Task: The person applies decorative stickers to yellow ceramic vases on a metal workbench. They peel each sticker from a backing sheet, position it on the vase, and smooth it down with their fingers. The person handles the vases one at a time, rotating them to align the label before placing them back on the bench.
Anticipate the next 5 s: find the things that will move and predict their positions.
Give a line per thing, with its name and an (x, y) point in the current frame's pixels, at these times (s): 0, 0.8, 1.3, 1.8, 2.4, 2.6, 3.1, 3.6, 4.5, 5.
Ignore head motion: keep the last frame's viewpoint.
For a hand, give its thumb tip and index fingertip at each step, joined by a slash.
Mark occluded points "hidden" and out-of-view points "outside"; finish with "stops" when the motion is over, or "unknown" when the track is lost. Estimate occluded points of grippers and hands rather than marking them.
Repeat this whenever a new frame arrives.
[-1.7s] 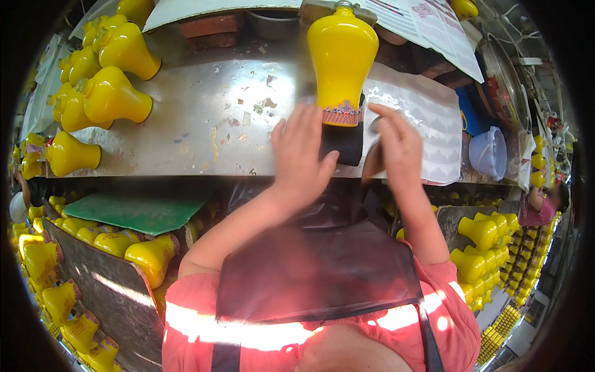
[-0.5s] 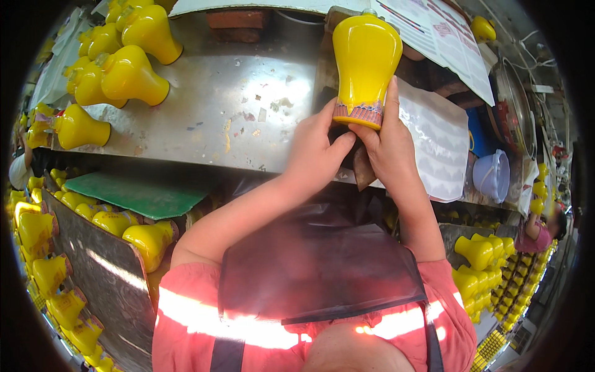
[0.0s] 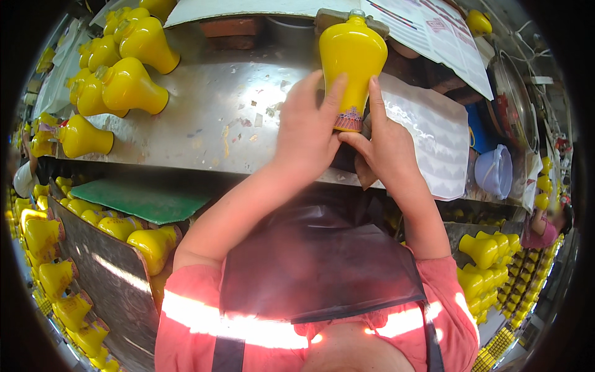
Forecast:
flat brown scraper: (364, 172) (379, 165) (375, 167) (358, 191) (371, 181) (379, 169) (363, 166) (373, 171) (378, 166) (370, 168)
left hand: (339, 128)/(344, 78) (345, 136)/(331, 75) (345, 119)/(326, 69) (346, 124)/(348, 84) (342, 135)/(329, 77) (323, 107)/(315, 69) (331, 112)/(322, 71) (332, 113)/(323, 74) (328, 111)/(321, 70) (339, 121)/(326, 76)
right hand: (345, 137)/(373, 76) (361, 123)/(367, 109) (364, 119)/(366, 126) (362, 155)/(351, 122) (377, 134)/(378, 104) (362, 118)/(358, 99) (350, 114)/(354, 99) (358, 119)/(356, 99) (362, 115)/(353, 99) (357, 116)/(352, 99)

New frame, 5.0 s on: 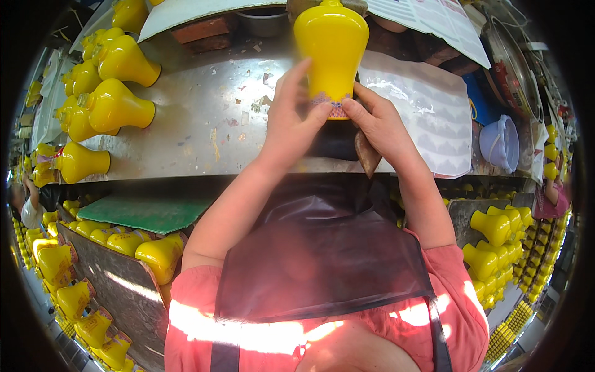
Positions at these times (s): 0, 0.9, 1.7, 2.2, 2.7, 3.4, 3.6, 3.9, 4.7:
flat brown scraper: (366, 153) (355, 85) (358, 79) (357, 86) (352, 87) (361, 151) stops
left hand: (327, 108)/(307, 63) (334, 118)/(306, 63) (330, 115)/(306, 67) (327, 115)/(303, 68) (334, 118)/(320, 62) (320, 105)/(302, 64) (321, 104)/(302, 62) (325, 104)/(304, 65) (319, 108)/(305, 67)
right hand: (345, 100)/(339, 83) (360, 95)/(359, 76) (363, 90)/(357, 64) (363, 96)/(370, 72) (356, 92)/(362, 70) (341, 100)/(339, 85) stops

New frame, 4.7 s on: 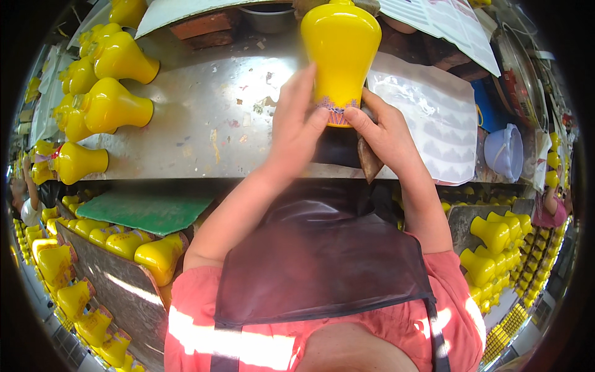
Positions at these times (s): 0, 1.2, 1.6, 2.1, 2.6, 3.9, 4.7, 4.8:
flat brown scraper: (369, 160) (368, 160) (369, 160) (369, 159) (361, 104) (358, 127) (364, 132) (374, 132)
left hand: (324, 112)/(311, 68) (329, 114)/(310, 65) (333, 114)/(311, 65) (340, 117)/(311, 64) (340, 118)/(308, 62) (336, 121)/(316, 61) (329, 113)/(309, 57) (329, 109)/(307, 58)
right hand: (347, 109)/(349, 85) (344, 111)/(346, 88) (342, 113)/(346, 89) (347, 108)/(346, 89) (364, 107)/(369, 86) (358, 123)/(365, 102) (370, 125)/(376, 107) (380, 119)/(381, 104)

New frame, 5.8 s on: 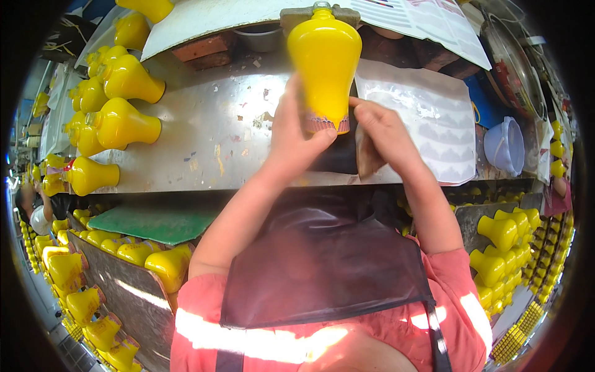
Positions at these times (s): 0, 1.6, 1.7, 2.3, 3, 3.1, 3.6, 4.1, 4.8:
yellow ceramic vase with patterned band: (325, 67) (325, 67) (324, 67) (324, 63) (326, 57) (325, 54) (324, 64) stops
flat brown scraper: (367, 156) (341, 93) (338, 94) (361, 75) (309, 110) (317, 94) (333, 114) (337, 115) (350, 109)
left hand: (332, 132)/(299, 75) (333, 129)/(299, 69) (332, 127)/(298, 70) (330, 116)/(300, 69) (325, 124)/(303, 74) (328, 127)/(303, 74) (339, 130)/(305, 63) stops
right hand: (354, 108)/(345, 98) (352, 110)/(348, 89) (350, 109)/(346, 89) (360, 85)/(369, 70) (323, 116)/(311, 110) (328, 99)/(321, 88) (355, 107)/(352, 87) (359, 108)/(357, 88) (356, 116)/(357, 96)

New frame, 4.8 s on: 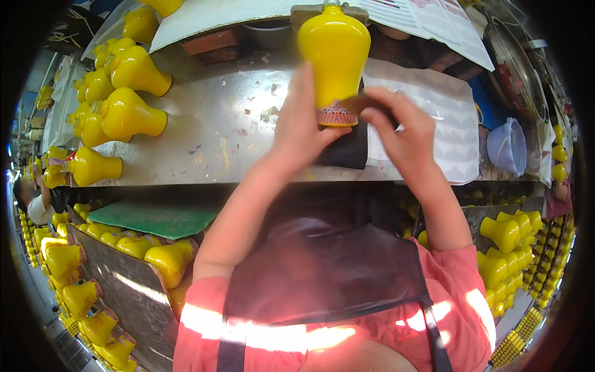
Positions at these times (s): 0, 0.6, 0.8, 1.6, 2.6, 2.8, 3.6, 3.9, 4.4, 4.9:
yellow ceramic vase with patterned band: (335, 63) (333, 62) (332, 59) (328, 61) (322, 57) (324, 55) (333, 61) stops
flat brown scraper: (358, 103) (358, 131) (366, 133) (364, 71) (373, 77) (360, 78) (357, 101) (355, 109) (346, 107) hidden
left hand: (342, 126)/(311, 59) (339, 120)/(311, 56) (339, 125)/(302, 60) (335, 124)/(311, 61) (320, 113)/(313, 67) (324, 113)/(317, 70) (348, 120)/(308, 60) (338, 116)/(306, 61) (324, 104)/(296, 64) (334, 65)/(297, 32)
right hand: (364, 110)/(365, 90) (366, 119)/(369, 107) (371, 120)/(373, 107) (367, 77)/(368, 61) (373, 79)/(378, 57) (362, 71)/(369, 53) (368, 125)/(367, 114) (369, 132)/(368, 121) (356, 110)/(355, 96) (319, 155)/(315, 144)

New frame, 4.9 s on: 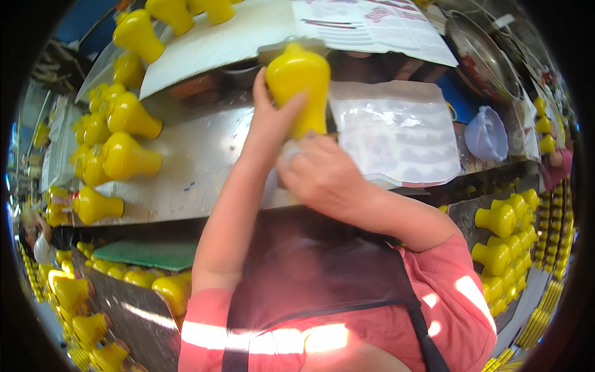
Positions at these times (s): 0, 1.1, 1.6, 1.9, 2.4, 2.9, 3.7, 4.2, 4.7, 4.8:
yellow ceramic vase with patterned band: (300, 93) (292, 111) (293, 117) (291, 114) (295, 112) (294, 114) (292, 113) (294, 112) (289, 99) (289, 99)
flat brown scraper: hidden (406, 70) (409, 86) (388, 62) (401, 70) (411, 83) (398, 61) (394, 47) (417, 51) (426, 56)
rectangular pink patterned sticker: hidden (380, 13) (380, 13) (380, 13) (382, 14) (385, 19) (379, 21) (376, 22) (382, 33) (383, 33)
left hand: (301, 96)/(267, 70) (292, 120)/(268, 91) (293, 126)/(269, 96) (291, 123)/(269, 93) (296, 123)/(271, 92) (294, 124)/(269, 95) (291, 125)/(268, 97) (294, 122)/(269, 95) (383, 52)/(370, 33) (392, 43)/(376, 33)
right hand: (297, 180)/(292, 171) (396, 36)/(396, 34) (399, 50)/(391, 47) (386, 32)/(380, 28) (391, 37)/(389, 33) (402, 47)/(403, 48) (383, 32)/(382, 30) (380, 25)/(382, 25) (389, 35)/(391, 39) (393, 37)/(393, 40)

